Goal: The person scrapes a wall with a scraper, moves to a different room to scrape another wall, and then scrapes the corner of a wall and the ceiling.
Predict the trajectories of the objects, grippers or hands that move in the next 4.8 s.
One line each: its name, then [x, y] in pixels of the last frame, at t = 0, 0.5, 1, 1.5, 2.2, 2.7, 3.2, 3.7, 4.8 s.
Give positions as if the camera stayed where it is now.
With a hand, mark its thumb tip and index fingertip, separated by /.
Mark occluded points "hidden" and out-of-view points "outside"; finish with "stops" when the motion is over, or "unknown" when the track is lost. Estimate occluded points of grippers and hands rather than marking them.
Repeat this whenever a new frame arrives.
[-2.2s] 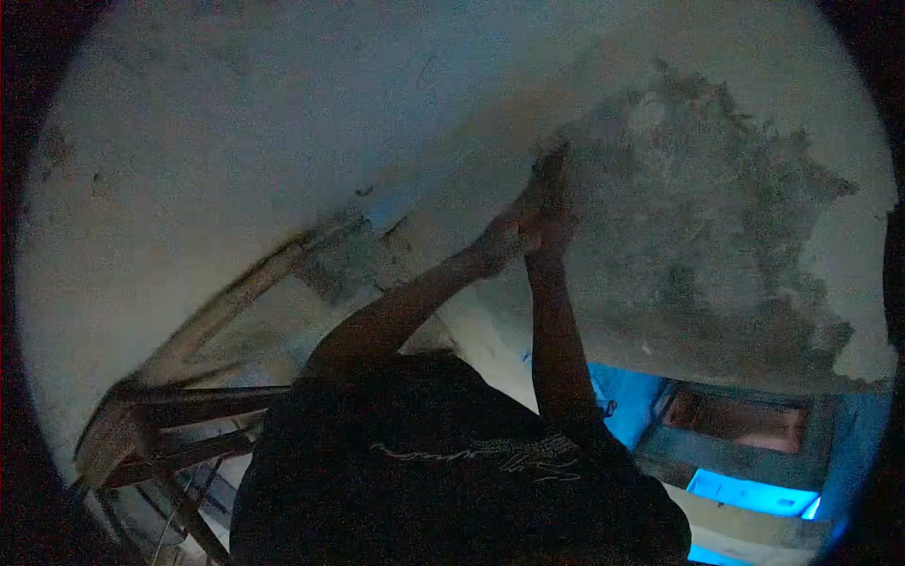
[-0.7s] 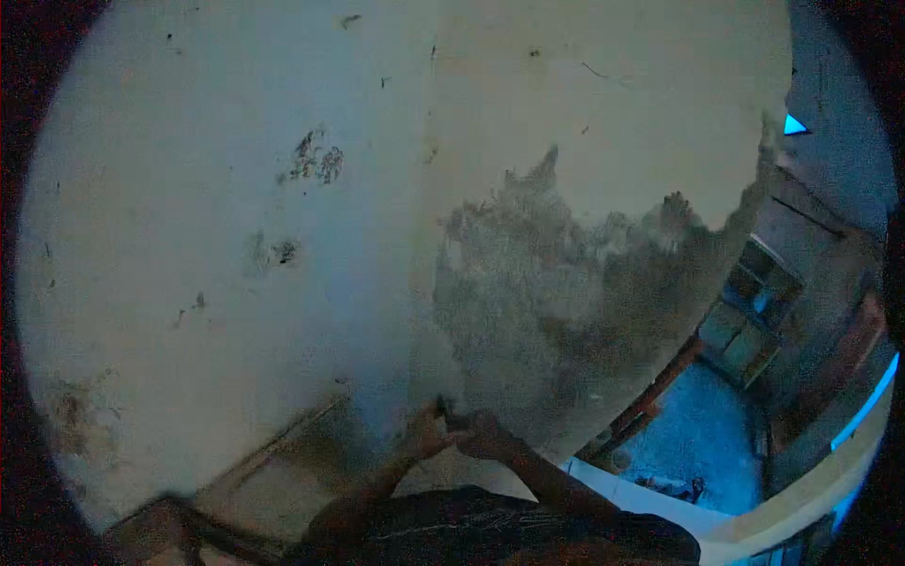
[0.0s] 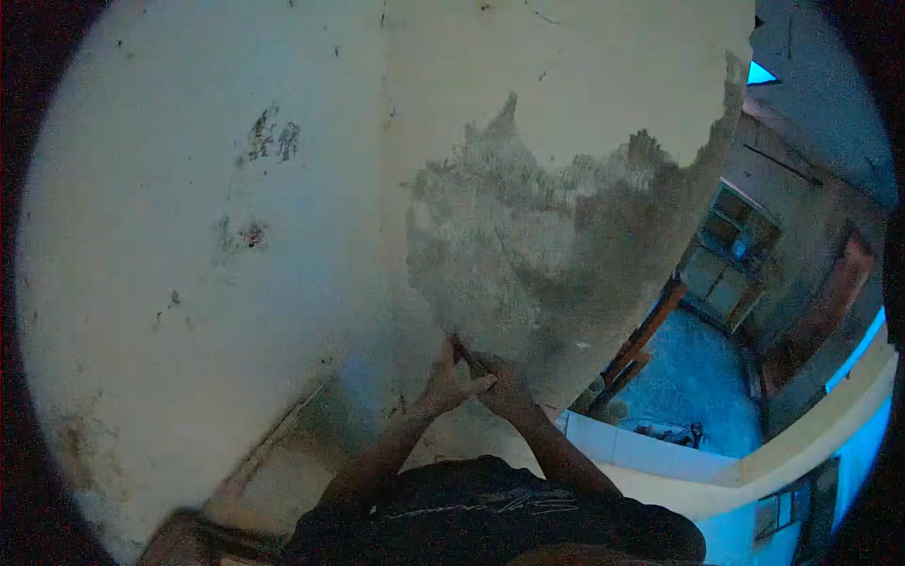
dark flat scraper: [468, 355] [454, 380] [423, 385] [384, 391] [418, 389] [390, 432] [428, 460] [533, 477] [438, 290]
left hand: [493, 381]/[457, 333] [467, 406]/[438, 373] [440, 415]/[418, 389] [414, 403]/[375, 379] [456, 398]/[410, 379] [425, 435]/[382, 419] [460, 465]/[413, 445] [558, 479]/[514, 457] [454, 332]/[441, 306]
right hand: [470, 383]/[472, 364] [455, 385]/[452, 380] [423, 399]/[417, 381] [400, 415]/[387, 397] [439, 415]/[427, 397] [427, 450]/[406, 437] [457, 474]/[436, 455] [535, 490]/[530, 474] [453, 309]/[461, 299]

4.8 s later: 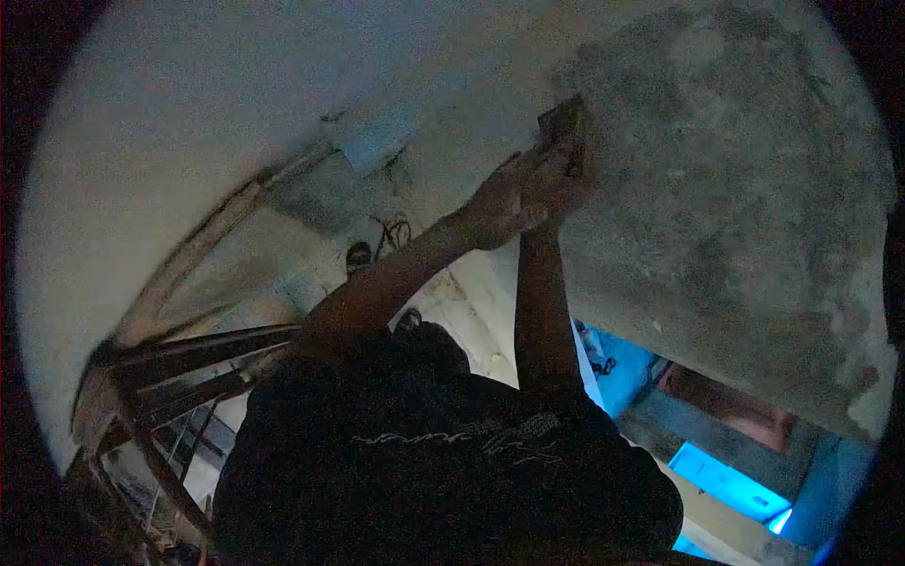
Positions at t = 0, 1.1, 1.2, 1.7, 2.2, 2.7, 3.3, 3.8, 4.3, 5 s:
dark flat scraper: [564, 127] [480, 204] [480, 204] [511, 228] [550, 161] [565, 103] [553, 86] [553, 80] [567, 93] [562, 107]
left hand: [553, 217]/[558, 160] [494, 244]/[482, 179] [490, 246]/[480, 180] [510, 274]/[512, 182] [530, 254]/[533, 169] [525, 206]/[529, 134] [521, 191]/[527, 127] [520, 189]/[537, 118] [539, 178]/[546, 131] [527, 190]/[537, 138]
right hand: [557, 157]/[572, 148] [483, 227]/[493, 196] [484, 239]/[497, 206] [506, 232]/[518, 212] [540, 186]/[544, 182] [535, 106]/[545, 104] [534, 119]/[558, 109] [530, 104]/[553, 97] [547, 106]/[562, 103] [557, 121]/[579, 132]

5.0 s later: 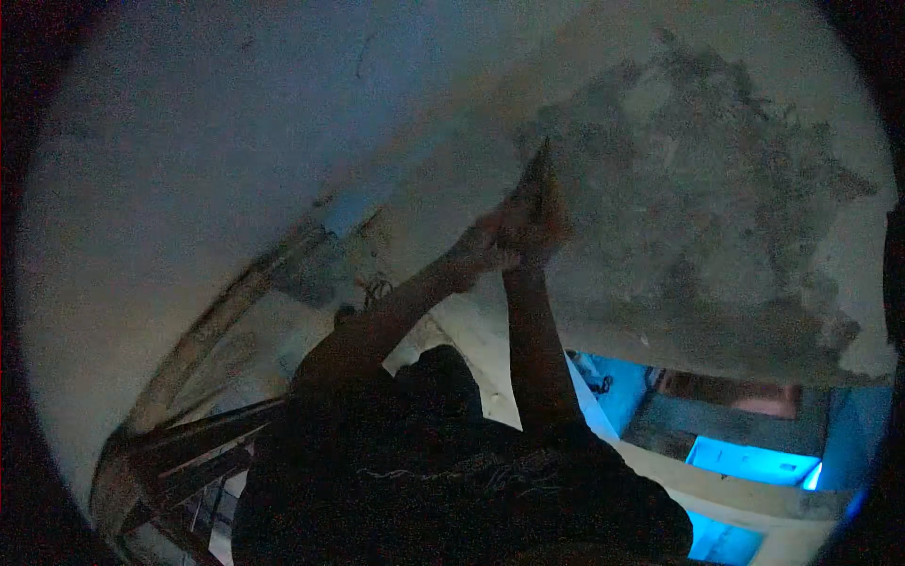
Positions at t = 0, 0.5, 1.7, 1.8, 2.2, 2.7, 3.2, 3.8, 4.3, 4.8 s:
dark flat scraper: [542, 173] [519, 165] [544, 201] [553, 213] [542, 201] [542, 194] [527, 183] [527, 199] [514, 232] [536, 225]
right hand: [538, 185]/[557, 190] [495, 179]/[516, 161] [536, 224]/[551, 219] [536, 225]/[548, 213] [536, 228]/[545, 225] [532, 211]/[539, 204] [516, 221]/[530, 212] [515, 212]/[526, 199] [502, 239]/[516, 225] [512, 229]/[539, 209]

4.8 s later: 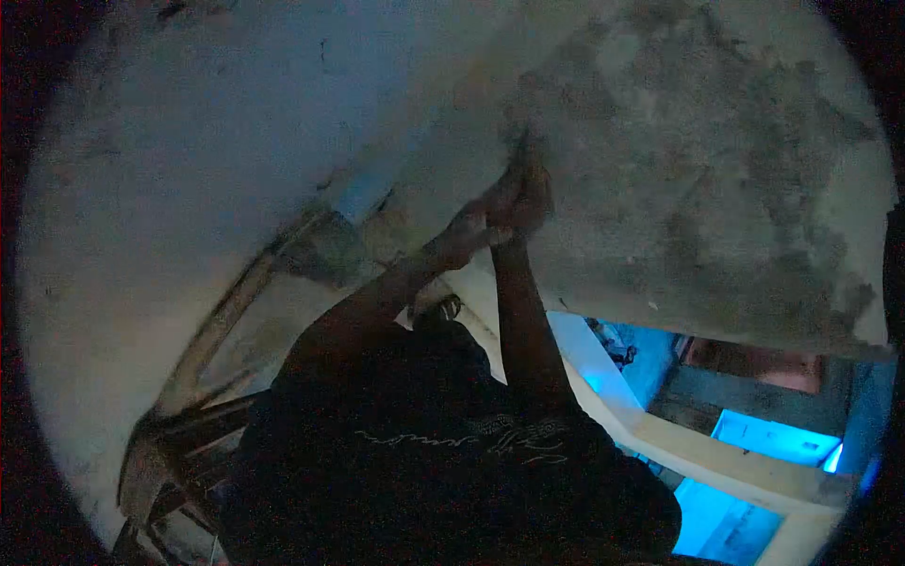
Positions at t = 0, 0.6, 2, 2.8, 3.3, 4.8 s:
dark flat scraper: [525, 158] [519, 153] [524, 271] [543, 317] [535, 301] [397, 262]
right hand: [501, 162]/[527, 144] [508, 168]/[516, 152] [523, 294]/[522, 275] [538, 318]/[531, 299] [538, 309]/[526, 291] [416, 266]/[411, 259]

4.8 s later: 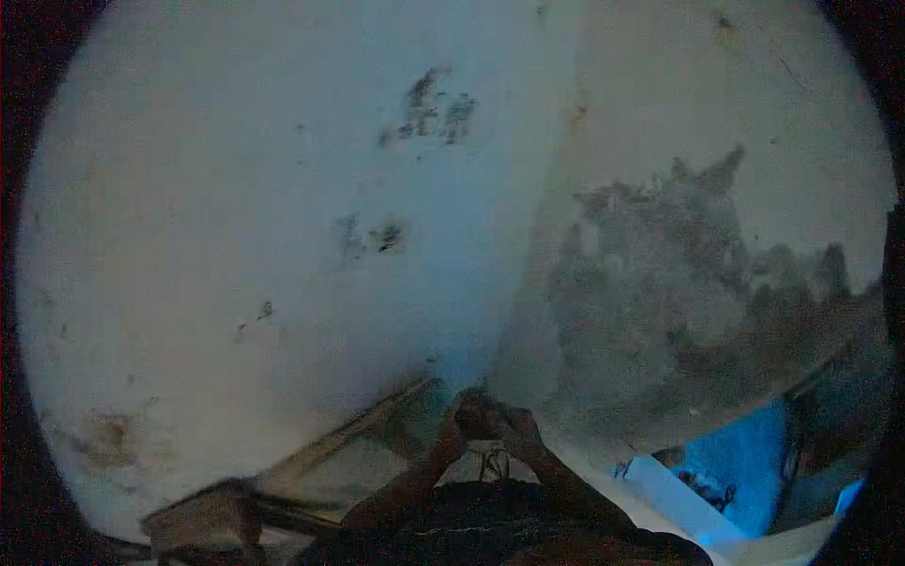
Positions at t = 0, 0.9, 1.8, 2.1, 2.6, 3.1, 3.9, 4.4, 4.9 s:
dark flat scraper: [478, 416] [573, 423] [468, 476] [453, 529] outside outside [594, 416] [600, 350] [597, 348]
left hand: [456, 396]/[484, 396] [572, 433]/[574, 406] [492, 492]/[468, 456] [483, 553]/[448, 533] outside outside [628, 461]/[592, 424] [628, 396]/[600, 357] [605, 390]/[593, 359]
right hand: [492, 417]/[490, 414] [594, 412]/[587, 403] [468, 476]/[462, 466] [475, 508]/[464, 498] outside outside [594, 420]/[583, 410] [591, 362]/[587, 350] [584, 365]/[584, 351]

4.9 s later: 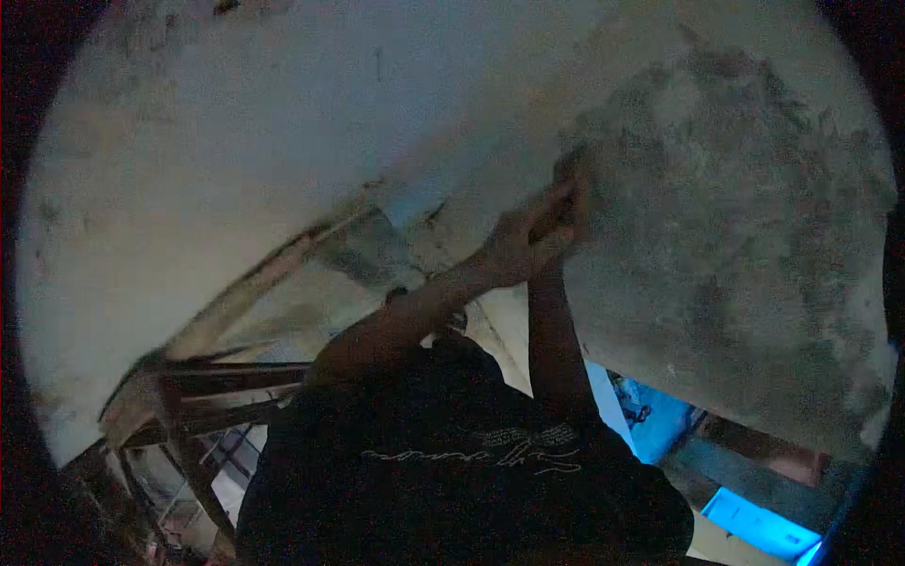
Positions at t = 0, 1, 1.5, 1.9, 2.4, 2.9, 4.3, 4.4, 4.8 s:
dark flat scraper: [573, 173] [502, 272] [475, 240] [503, 241] [555, 277] [524, 278] [593, 199] [586, 200] [582, 205]
left hand: [567, 232]/[563, 184] [505, 286]/[506, 249] [479, 260]/[473, 219] [477, 260]/[492, 235] [446, 261]/[457, 242] [430, 277]/[436, 257] [591, 235]/[596, 221] [585, 236]/[589, 217] [580, 235]/[583, 211]
right hand: [549, 188]/[553, 171] [493, 313]/[510, 293] [475, 293]/[488, 287] [498, 277]/[505, 270] [552, 295]/[562, 261] [507, 307]/[514, 286] [574, 220]/[591, 200] [569, 222]/[586, 199] [558, 213]/[578, 192]

